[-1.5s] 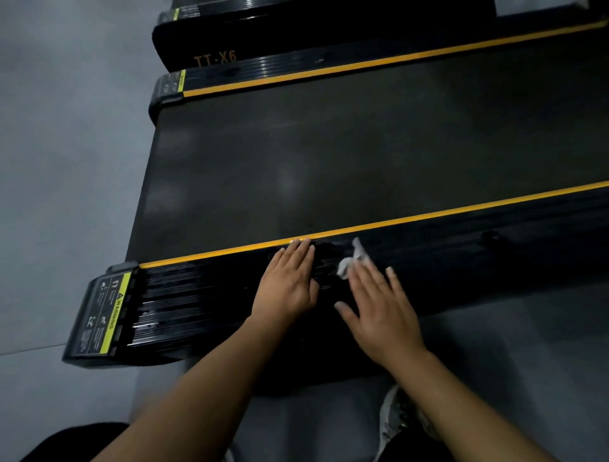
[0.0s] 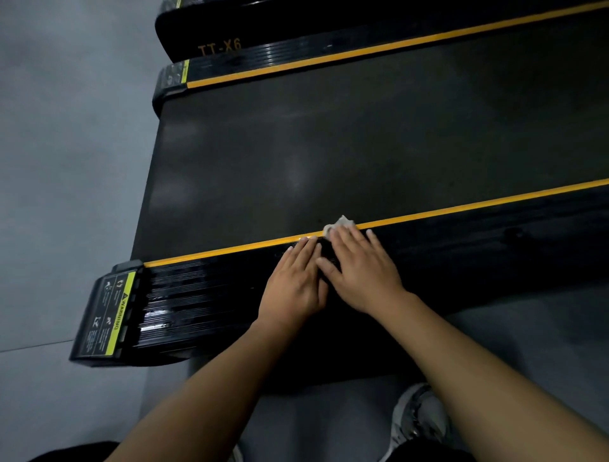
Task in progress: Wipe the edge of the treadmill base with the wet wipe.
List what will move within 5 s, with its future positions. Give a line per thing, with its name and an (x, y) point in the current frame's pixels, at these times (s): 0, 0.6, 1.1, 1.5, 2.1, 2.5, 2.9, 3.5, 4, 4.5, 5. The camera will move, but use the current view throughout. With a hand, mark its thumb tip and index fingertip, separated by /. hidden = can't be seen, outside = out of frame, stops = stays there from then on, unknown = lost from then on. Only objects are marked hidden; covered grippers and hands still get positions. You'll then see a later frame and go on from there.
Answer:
crumpled white wet wipe: (339, 226) (396, 217) (384, 241) (395, 253) (392, 272) (391, 282) (412, 277) (425, 275) (453, 240) (424, 233) (433, 209)
left hand: (322, 273)/(317, 246) (323, 277)/(317, 244) (361, 285)/(364, 249) (374, 278)/(371, 242) (373, 273)/(368, 241) (374, 278)/(370, 244) (388, 275)/(381, 239) (414, 257)/(397, 226) stops
right hand: (321, 258)/(328, 225) (375, 252)/(387, 220) (371, 285)/(377, 247) (391, 296)/(398, 263) (379, 326)/(389, 283) (394, 337)/(396, 293) (429, 323)/(422, 281) (441, 341)/(426, 296) (453, 293)/(450, 253) (431, 275)/(422, 244) (434, 245)/(419, 209)

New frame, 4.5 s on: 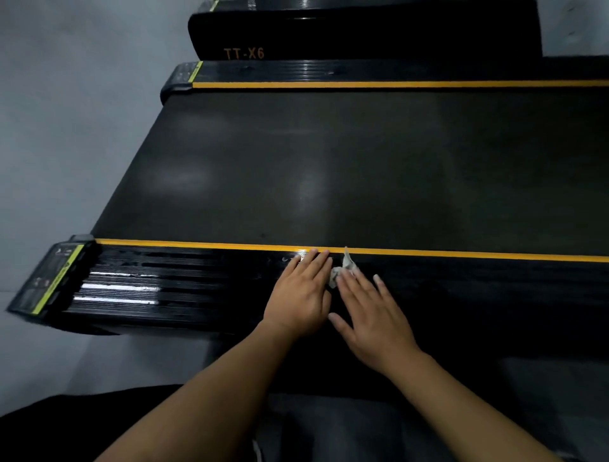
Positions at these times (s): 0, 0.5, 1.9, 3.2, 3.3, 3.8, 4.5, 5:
crumpled white wet wipe: (344, 268) (352, 247) (413, 264) (423, 303) (424, 305) (431, 314) (441, 282) (438, 262)
left hand: (327, 290)/(328, 258) (326, 287)/(326, 260) (329, 291)/(334, 259) (375, 301)/(375, 264) (390, 299)/(388, 262) (413, 300)/(409, 263) (412, 298)/(407, 265) (408, 299)/(403, 266)
right hand: (333, 309)/(345, 277) (336, 281)/(349, 244) (378, 306)/(396, 275) (404, 349)/(423, 314) (394, 357)/(416, 320) (418, 369)/(429, 325) (437, 325)/(446, 289) (433, 309)/(430, 262)

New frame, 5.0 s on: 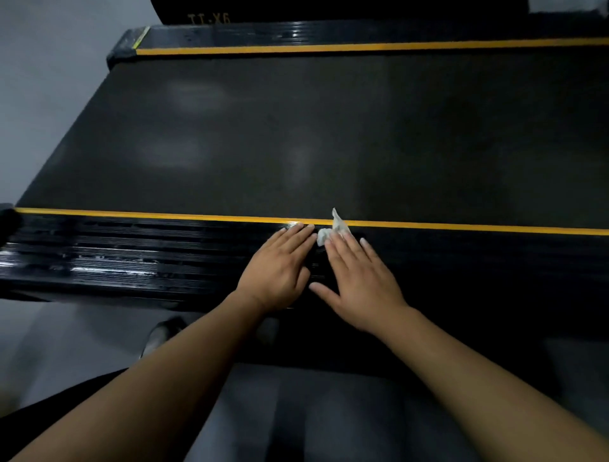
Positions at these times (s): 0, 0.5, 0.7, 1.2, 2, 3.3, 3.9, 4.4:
crumpled white wet wipe: (333, 229) (336, 220) (353, 218) (365, 232) (396, 256) (437, 258) (431, 231) (383, 227)
left hand: (305, 267)/(311, 235) (307, 266)/(311, 234) (305, 267)/(310, 235) (304, 266)/(310, 235) (357, 268)/(358, 236) stops
right hand: (317, 276)/(332, 230) (314, 260)/(330, 219) (344, 247)/(362, 216) (346, 276)/(363, 232) (374, 303)/(393, 266) (409, 307)/(428, 270) (402, 270)/(421, 234) (368, 270)/(376, 232)

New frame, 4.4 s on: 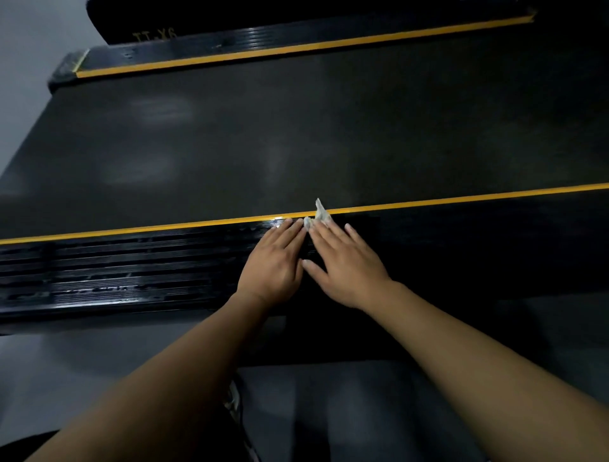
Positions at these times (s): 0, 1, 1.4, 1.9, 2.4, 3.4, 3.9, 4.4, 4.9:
crumpled white wet wipe: (318, 214) (379, 216) (409, 225) (382, 254) (427, 255) (436, 260) (418, 250) (423, 221) (415, 211)
left hand: (301, 257)/(301, 228) (347, 257)/(347, 221) (368, 261)/(367, 227) (365, 260)/(365, 231) (366, 262)/(365, 228) (407, 250)/(398, 214) stops
right hand: (305, 257)/(315, 221) (363, 255)/(382, 217) (391, 261)/(410, 228) (374, 303)/(389, 267) (414, 297)/(429, 265) (428, 294)/(447, 256) (416, 277)/(423, 238) (430, 238)/(416, 207) (415, 226)/(424, 198)

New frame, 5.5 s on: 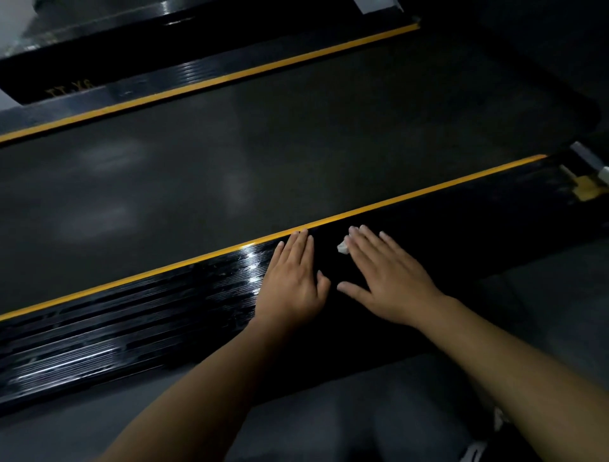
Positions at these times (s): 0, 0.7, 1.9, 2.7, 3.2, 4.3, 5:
crumpled white wet wipe: (344, 246) (383, 255) (418, 258) (398, 217) (381, 218) (412, 221) (435, 228)
left hand: (321, 270)/(308, 236) (322, 269)/(310, 234) (384, 259)/(368, 223) stops
right hand: (346, 270)/(357, 227) (366, 286)/(388, 250) (409, 294)/(428, 254) (392, 244)/(396, 205) (383, 237)/(385, 202) (415, 248)/(415, 209) (430, 263)/(435, 223)

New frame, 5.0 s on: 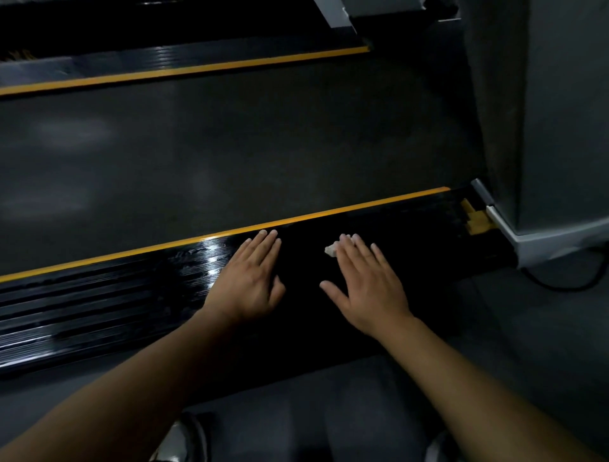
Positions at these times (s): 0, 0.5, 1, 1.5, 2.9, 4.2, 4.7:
crumpled white wet wipe: (332, 250) (323, 267) (326, 279) (356, 274) (350, 243) (364, 216) (370, 233)
left hand: (280, 274)/(275, 238) (281, 275)/(276, 239) (281, 275)/(276, 239) (280, 275)/(275, 241) (318, 269)/(310, 234) stops
right hand: (320, 284)/(336, 244) (322, 296)/(336, 258) (327, 309)/(341, 268) (351, 305)/(368, 265) (348, 269)/(359, 234) (361, 235)/(373, 206) (368, 262)/(379, 223)

